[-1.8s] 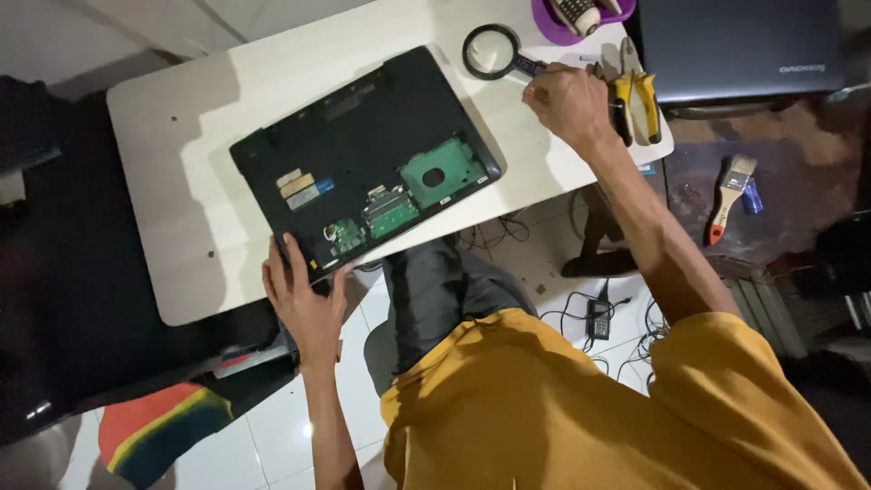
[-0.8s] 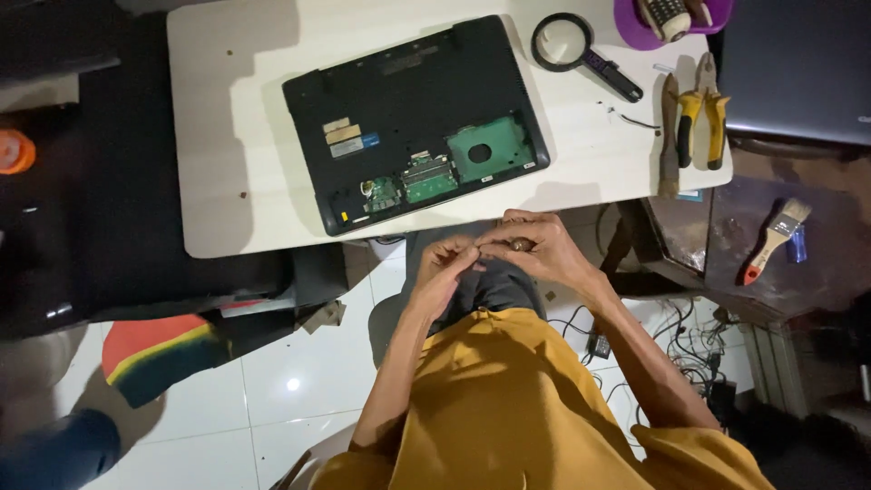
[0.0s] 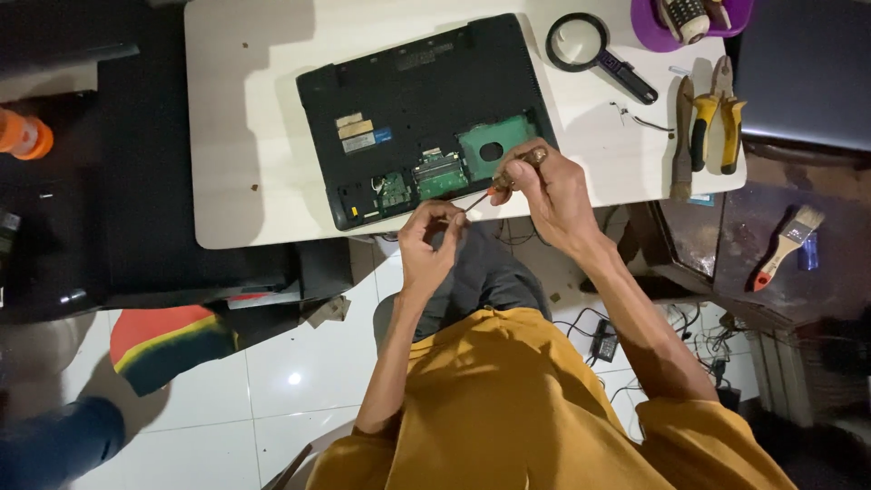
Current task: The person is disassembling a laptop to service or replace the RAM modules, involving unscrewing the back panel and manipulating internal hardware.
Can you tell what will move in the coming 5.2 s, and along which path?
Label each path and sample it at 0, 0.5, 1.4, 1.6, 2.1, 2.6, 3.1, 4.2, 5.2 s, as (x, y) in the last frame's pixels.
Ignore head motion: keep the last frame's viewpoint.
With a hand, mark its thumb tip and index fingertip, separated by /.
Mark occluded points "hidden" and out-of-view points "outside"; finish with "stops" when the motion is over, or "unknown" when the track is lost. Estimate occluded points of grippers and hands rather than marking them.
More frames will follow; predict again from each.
small screwdriver with amber handle: (505, 180) (493, 181) (478, 173) (476, 174) (461, 155) (447, 152) (448, 153) (429, 167) (429, 169)
left hand: (461, 213)/(463, 216) (456, 213)/(461, 213) (449, 210)/(455, 213) (452, 210)/(456, 211) (446, 196)/(447, 198) (445, 187)/(448, 191) (445, 191)/(452, 191) (445, 185)/(443, 175) (438, 185)/(440, 184)
right hand: (501, 162)/(496, 175) (488, 167)/(480, 174) (462, 171)/(468, 176) (458, 172)/(467, 180) (449, 168)/(456, 148) (438, 166)/(443, 141) (441, 167)/(445, 143) (437, 171)/(421, 142) (437, 169)/(424, 150)

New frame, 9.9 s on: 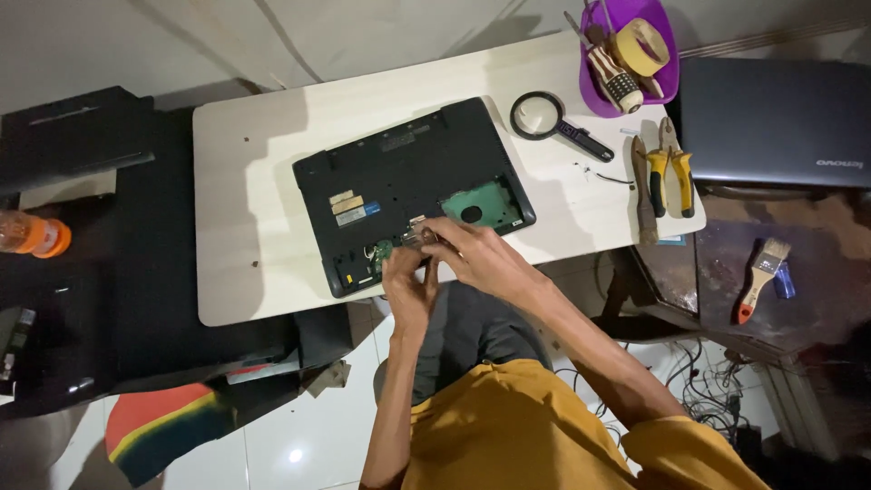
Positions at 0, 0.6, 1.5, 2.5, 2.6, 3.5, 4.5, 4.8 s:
black laptop with open underside: (412, 195) (412, 195) (412, 195) (411, 194) (411, 192) (404, 160) (417, 200) (427, 204)
small screwdriver with amber handle: (423, 237) (438, 237) (497, 240) (547, 210) (550, 201) (552, 139) (559, 228) (565, 240)
left hand: (436, 253)/(435, 251) (443, 253)/(442, 251) (429, 267)/(416, 256) (367, 271)/(310, 265) (360, 267)/(303, 263) (348, 207)/(267, 222) (385, 277)/(315, 282) (370, 287)/(325, 283)
right hand: (430, 249)/(412, 224) (439, 247)/(434, 233) (495, 249)/(495, 231) (507, 224)/(530, 189) (510, 211)/(536, 176) (496, 146)/(532, 134) (518, 225)/(537, 205) (534, 230)/(545, 247)

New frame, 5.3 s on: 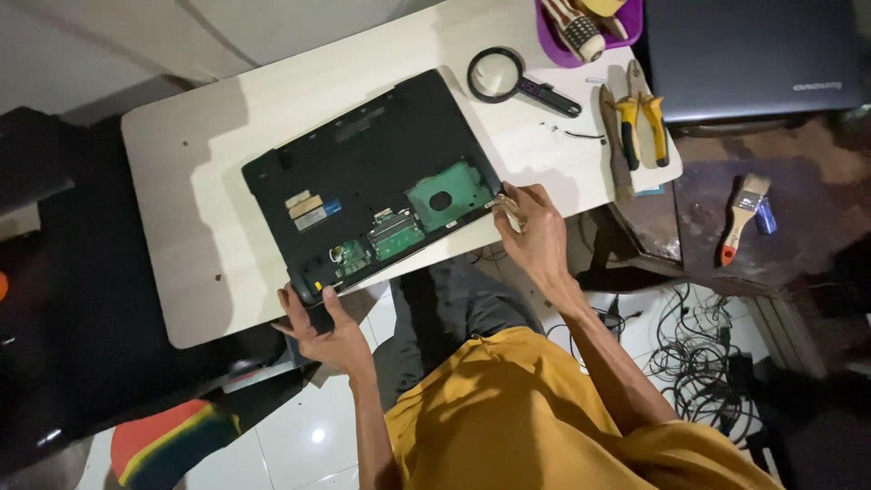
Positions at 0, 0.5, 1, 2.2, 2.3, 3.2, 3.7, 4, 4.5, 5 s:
small screwdriver with amber handle: (509, 208) (544, 131) (547, 121) (538, 160) (547, 150) (532, 216) (542, 265) (549, 226) (547, 239) (543, 243)
left hand: (328, 284)/(288, 284) (328, 283)/(294, 281) (368, 285)/(334, 271) (474, 262)/(482, 250) (473, 264)/(482, 251) (503, 263)/(505, 265) (505, 284)/(505, 280) (490, 273)/(495, 278) stops
right hand: (498, 213)/(502, 193) (542, 130)/(543, 129) (547, 118)/(547, 116) (535, 163)/(537, 157) (543, 153)/(543, 147) (518, 226)/(507, 217) (512, 278)/(505, 276) (538, 226)/(523, 228) (539, 228)/(522, 248) (532, 239)/(522, 262)

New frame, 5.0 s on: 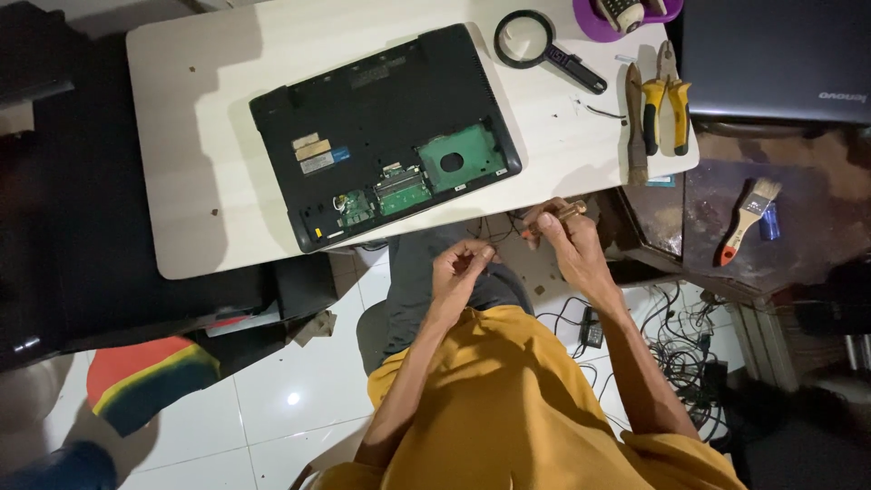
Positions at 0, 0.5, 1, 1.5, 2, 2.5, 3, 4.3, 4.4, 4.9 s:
black laptop with open underside: (384, 136) (384, 136) (384, 136) (384, 136) (384, 136) (384, 136) (384, 136) (376, 124) stops
small screwdriver with amber handle: (553, 220) (535, 225) (466, 216) (273, 195) (256, 193) (295, 154) (488, 77) (502, 131) stops
left hand: (489, 248)/(495, 254) (479, 254)/(482, 260) (430, 247)/(437, 243) (299, 223)/(309, 230) (290, 217)/(296, 216) (323, 204)/(320, 192) (273, 180)/(270, 183) (221, 154)/(239, 162) (212, 157)/(227, 130) (206, 160)/(223, 131)
right hand: (542, 215)/(529, 238) (518, 229)/(528, 251) (445, 226)/(459, 234) (270, 219)/(277, 198) (255, 212)/(244, 177) (287, 178)/(296, 151) (469, 86)/(466, 85) (488, 127)/(496, 103) stops

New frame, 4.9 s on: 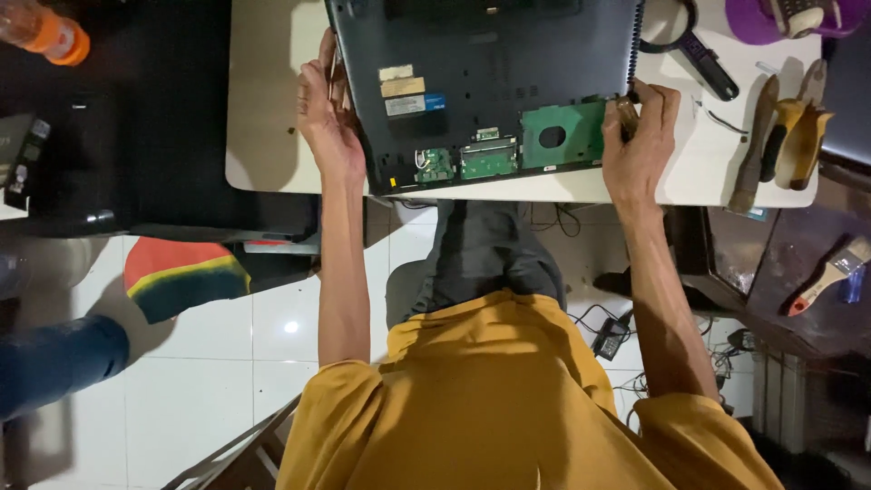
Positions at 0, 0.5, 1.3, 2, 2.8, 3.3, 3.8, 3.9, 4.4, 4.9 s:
black laptop with open underside: (485, 75) (486, 77) (481, 81) (482, 79) (477, 81) (477, 86) (480, 90) stops
left hand: (306, 73)/(329, 45) (301, 73)/(333, 66) (302, 82)/(331, 72) (303, 85)/(321, 76) (292, 63)/(317, 55) (298, 64)/(322, 37) (311, 64)/(328, 60) (306, 62)/(323, 59) (312, 60)/(329, 49) (315, 59)/(335, 54)
right hand: (615, 109)/(632, 85) (617, 108)/(629, 81) (611, 102)/(625, 81) (612, 105)/(627, 82) (621, 118)/(622, 101) (620, 125)/(620, 99) (611, 130)/(613, 123) (611, 131)/(610, 124) (607, 133)/(610, 133) (590, 144)/(606, 122)

